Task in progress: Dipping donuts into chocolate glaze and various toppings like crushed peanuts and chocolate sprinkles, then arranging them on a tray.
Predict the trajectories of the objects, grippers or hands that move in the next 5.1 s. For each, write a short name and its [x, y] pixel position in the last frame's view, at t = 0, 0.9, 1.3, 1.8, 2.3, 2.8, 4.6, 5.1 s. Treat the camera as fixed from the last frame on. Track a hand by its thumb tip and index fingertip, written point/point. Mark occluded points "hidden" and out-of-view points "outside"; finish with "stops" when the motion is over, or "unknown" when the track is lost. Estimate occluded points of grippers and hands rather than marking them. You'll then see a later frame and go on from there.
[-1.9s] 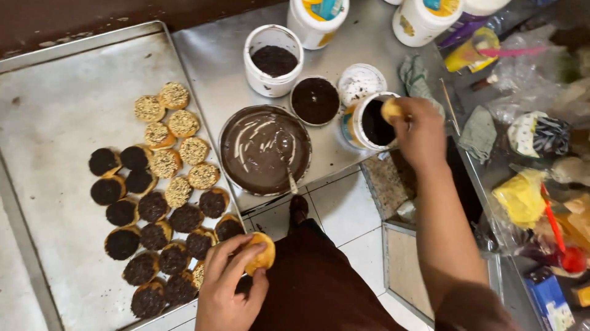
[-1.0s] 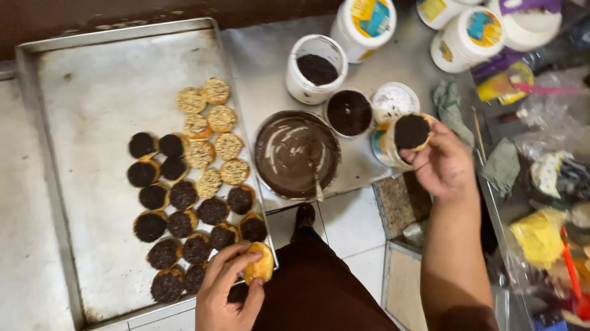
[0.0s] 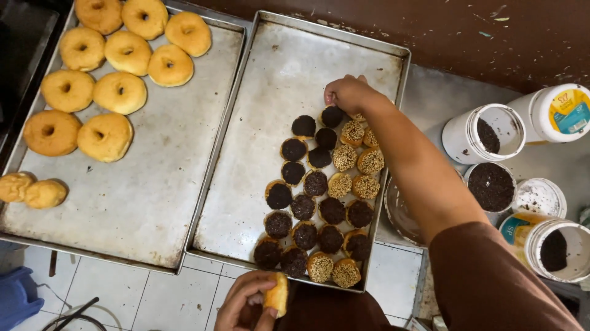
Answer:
small round donut: [276, 294] [506, 271] [534, 258] [558, 247] [542, 209] [312, 96] [311, 102] [311, 102]
small round donut: [45, 193] [45, 193] [45, 193] [45, 193] [45, 193] [45, 193] [498, 230] [434, 306]
left hand: [276, 308]/[277, 285] [450, 286]/[442, 258] [442, 292]/[445, 277] [423, 289]/[426, 273] [365, 282]/[366, 266] [252, 288]/[251, 271] unknown
right hand: [343, 96]/[329, 107] [524, 298]/[516, 261] [573, 242]/[560, 235] [557, 252]/[553, 238] [554, 220]/[543, 194] [329, 89]/[321, 83] [500, 240]/[509, 222] [449, 318]/[453, 294]

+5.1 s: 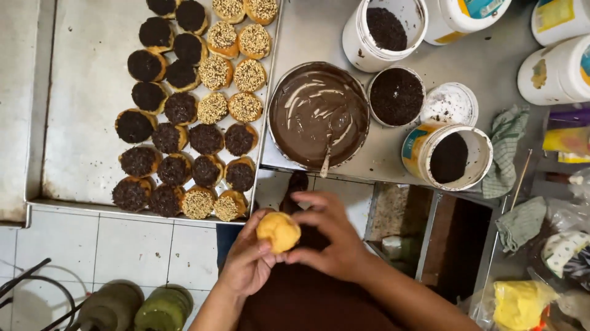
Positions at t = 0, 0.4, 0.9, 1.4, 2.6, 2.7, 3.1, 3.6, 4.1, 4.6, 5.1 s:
small round donut: [278, 232] [284, 260] [249, 265] [297, 262] [292, 250] [296, 249] [308, 254] [310, 155] [294, 148] [300, 145] [351, 132]
small round donut: hidden [258, 259] [217, 265] [275, 269] [271, 260] [274, 259] [259, 266] [242, 275] [225, 278] [238, 267] [259, 250]
metal spoon: [327, 154] [330, 150] [357, 136] hidden [348, 160] [350, 145] [341, 149] stops
left hand: [269, 241]/[275, 214] [284, 266]/[283, 236] [255, 271]/[256, 239] [293, 264]/[287, 233] [290, 254]/[283, 223] [293, 251]/[286, 220] [301, 246]/[306, 211] [257, 252]/[268, 221] [241, 257]/[254, 220] [254, 249]/[254, 213] [263, 238]/[261, 200]
right hand: [293, 243]/[300, 216] [326, 173]/[319, 185] [364, 165]/[361, 170] [367, 174]/[364, 179] [365, 186]/[361, 189] [365, 172]/[368, 174] [319, 264]/[316, 203] [319, 161]/[315, 139] [306, 152]/[300, 132] [314, 152]/[308, 129] [364, 138]/[361, 122]

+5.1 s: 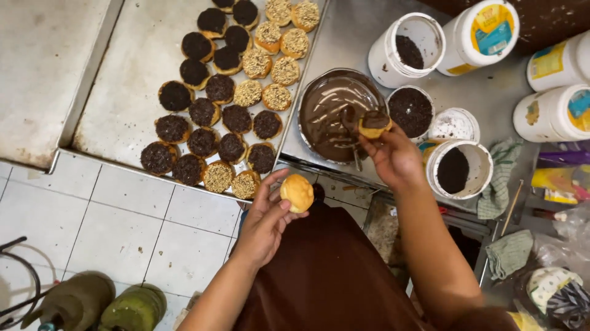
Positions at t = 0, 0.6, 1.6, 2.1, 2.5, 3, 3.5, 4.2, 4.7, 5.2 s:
small round donut: [374, 123] [375, 192] [366, 190] [348, 202] [378, 202] [492, 162] [461, 150] [473, 160] [393, 113] outside
small round donut: [297, 193] [331, 179] [336, 189] [332, 180] [374, 185] [380, 219] [387, 227] [366, 227] [300, 222] [209, 232]
left hand: [286, 203]/[286, 172] [318, 194]/[317, 162] [333, 197]/[334, 174] [326, 193]/[329, 172] [367, 201]/[378, 177] [371, 232]/[386, 218] [379, 239]/[393, 225] [360, 240]/[372, 224] [296, 233]/[304, 219] [209, 244]/[209, 228]
right hand: [382, 134]/[381, 120] [379, 206]/[387, 194] [368, 211]/[363, 200] [363, 232]/[352, 216] [393, 213]/[388, 187] [487, 172]/[496, 159] [459, 157]/[457, 154] [480, 164]/[480, 152] [418, 119]/[397, 98] outside

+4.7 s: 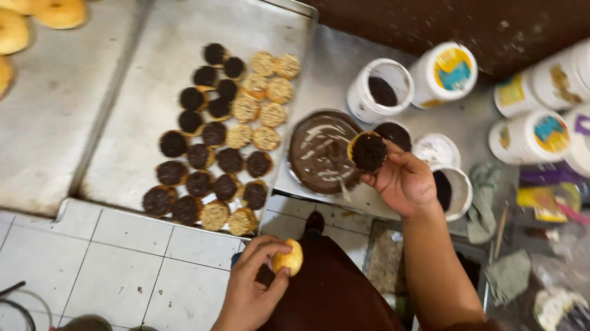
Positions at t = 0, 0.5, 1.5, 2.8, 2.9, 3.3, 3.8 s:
small round donut: [368, 151] [253, 40] [241, 45] stops
small round donut: [288, 257] [204, 271] [330, 218] [438, 196] [457, 189] [420, 163] [233, 27]
left hand: [285, 268]/[291, 254] [204, 282]/[204, 267] [320, 231]/[314, 208] [388, 237]/[388, 225] [379, 236]/[380, 225] [320, 228]/[320, 216] [181, 243]/[181, 229]
right hand: [390, 156]/[371, 137] [264, 35]/[265, 33] [350, 241]/[342, 183] [440, 200]/[432, 192] [459, 195]/[450, 183] [444, 169]/[421, 149] [248, 25]/[246, 19]

